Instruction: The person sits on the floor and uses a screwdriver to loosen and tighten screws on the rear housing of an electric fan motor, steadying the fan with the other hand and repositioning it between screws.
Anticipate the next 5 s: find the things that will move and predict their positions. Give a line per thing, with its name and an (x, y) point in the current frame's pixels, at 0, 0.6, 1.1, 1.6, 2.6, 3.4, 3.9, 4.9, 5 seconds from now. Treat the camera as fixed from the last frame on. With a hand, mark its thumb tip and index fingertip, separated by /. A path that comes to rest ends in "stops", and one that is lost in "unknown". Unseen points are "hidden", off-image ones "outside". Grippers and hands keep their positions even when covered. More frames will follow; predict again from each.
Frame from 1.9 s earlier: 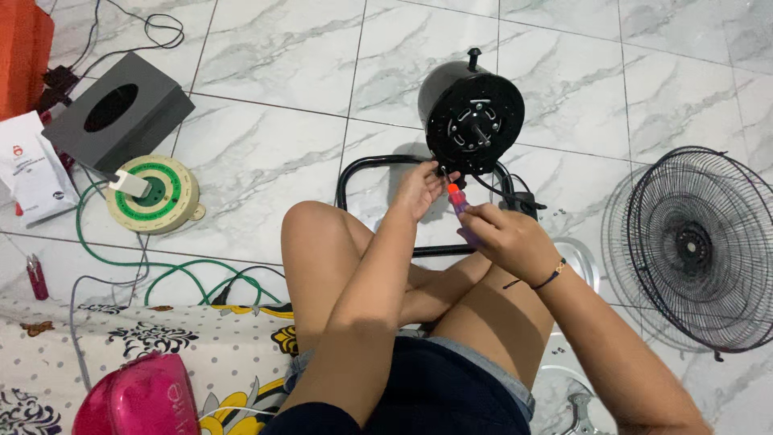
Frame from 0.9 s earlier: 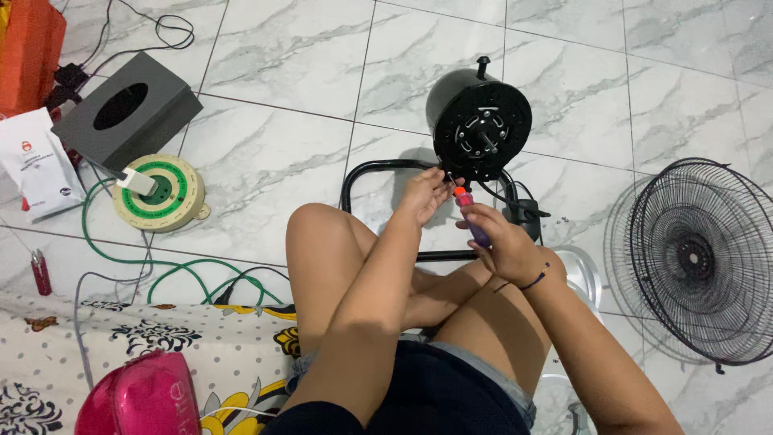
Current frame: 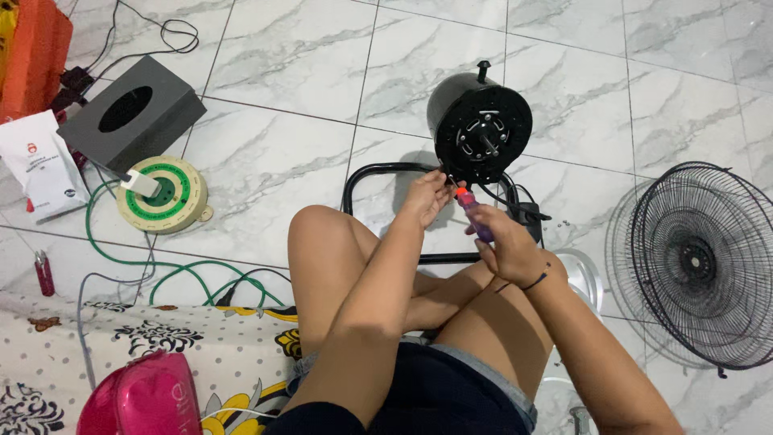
right hand: (477, 240)/(474, 217) (455, 222)/(458, 217) (481, 209)/(487, 205) (464, 238)/(477, 226) (491, 220)/(498, 209) (481, 230)/(489, 209) (489, 230)/(498, 223) (473, 244)/(473, 213) (472, 237)/(472, 212)

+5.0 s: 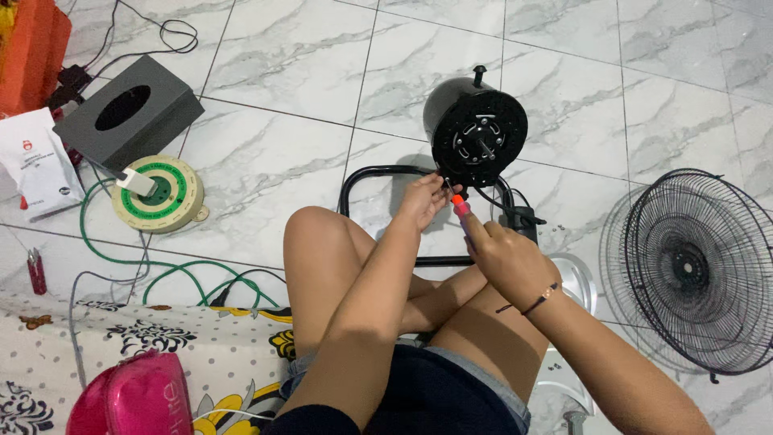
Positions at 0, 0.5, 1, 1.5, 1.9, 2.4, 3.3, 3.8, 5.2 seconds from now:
purple and orange screwdriver: (461, 208) (464, 213) (466, 212) (478, 220) (473, 225) (483, 236) (477, 228) (476, 235) (480, 223)
black fan motor on stand: (476, 130) (479, 131) (480, 130) (483, 140) (490, 150) (490, 150) (484, 149) stops
left hand: (441, 176)/(450, 172) (440, 178)/(452, 170) (440, 174)/(448, 172) (448, 180)/(455, 183) (452, 191)/(461, 196) (451, 192)/(460, 198) (453, 191)/(462, 197) (451, 189)/(459, 194) (451, 188)/(456, 192)
right hand: (467, 242)/(467, 217) (465, 237)/(464, 221) (476, 243)/(477, 218) (501, 255)/(494, 228) (489, 257)/(485, 236) (487, 256)/(495, 247) (485, 247)/(493, 242) (486, 241)/(483, 245) (489, 247)/(489, 237)

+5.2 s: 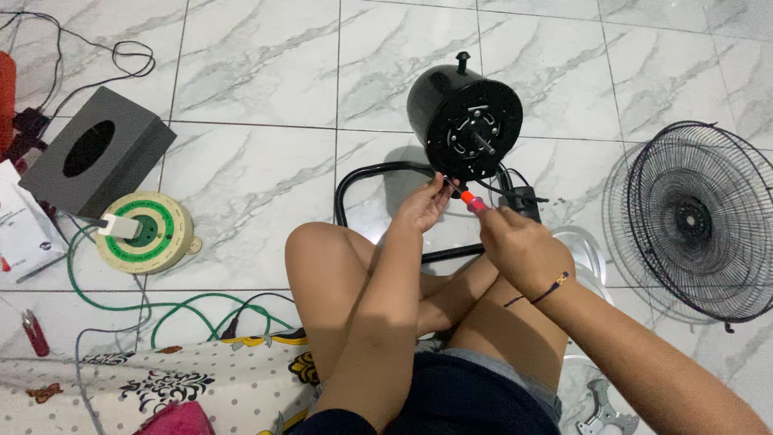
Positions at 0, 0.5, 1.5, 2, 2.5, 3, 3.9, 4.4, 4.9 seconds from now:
purple and orange screwdriver: (476, 205) (478, 212) (469, 211) (472, 213) (459, 221) (470, 210) (477, 205) (521, 193) (506, 151)
black fan motor on stand: (466, 122) (465, 123) (464, 124) (463, 124) (459, 123) (460, 121) (463, 118) (457, 117) (442, 123)
left hand: (441, 170)/(447, 174) (439, 170)/(445, 174) (436, 172)/(440, 182) (435, 172)/(435, 182) (434, 172)/(438, 183) (435, 167)/(437, 174) (436, 164)/(438, 175) (438, 176)/(440, 181) (419, 184)/(417, 187)
right hand: (489, 229)/(488, 219) (494, 233)/(498, 221) (485, 234)/(484, 226) (483, 219)/(487, 228) (460, 252)/(466, 240) (488, 236)/(485, 225) (491, 213)/(487, 218) (507, 213)/(504, 212) (469, 170)/(483, 164)

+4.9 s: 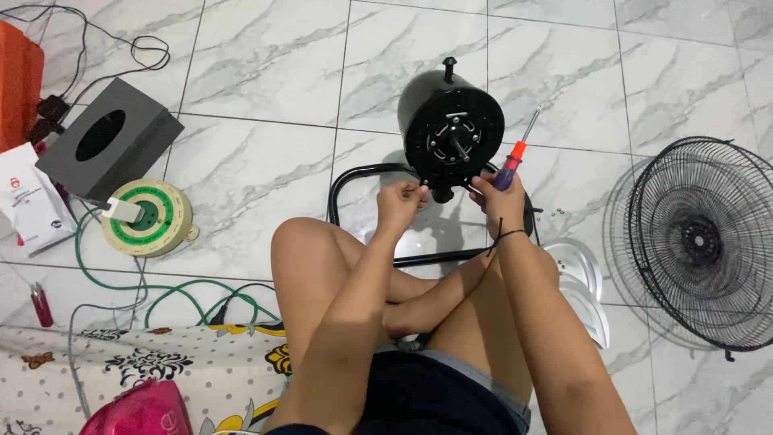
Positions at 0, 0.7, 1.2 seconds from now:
purple and orange screwdriver: (513, 160) (534, 128) (514, 207)
black fan motor on stand: (452, 128) (444, 133) (440, 142)
left hand: (425, 188)/(423, 191) (402, 142)/(394, 138) (381, 194)/(380, 193)
right hand: (475, 177)/(489, 172) (489, 147)/(507, 144) (500, 206)/(503, 203)

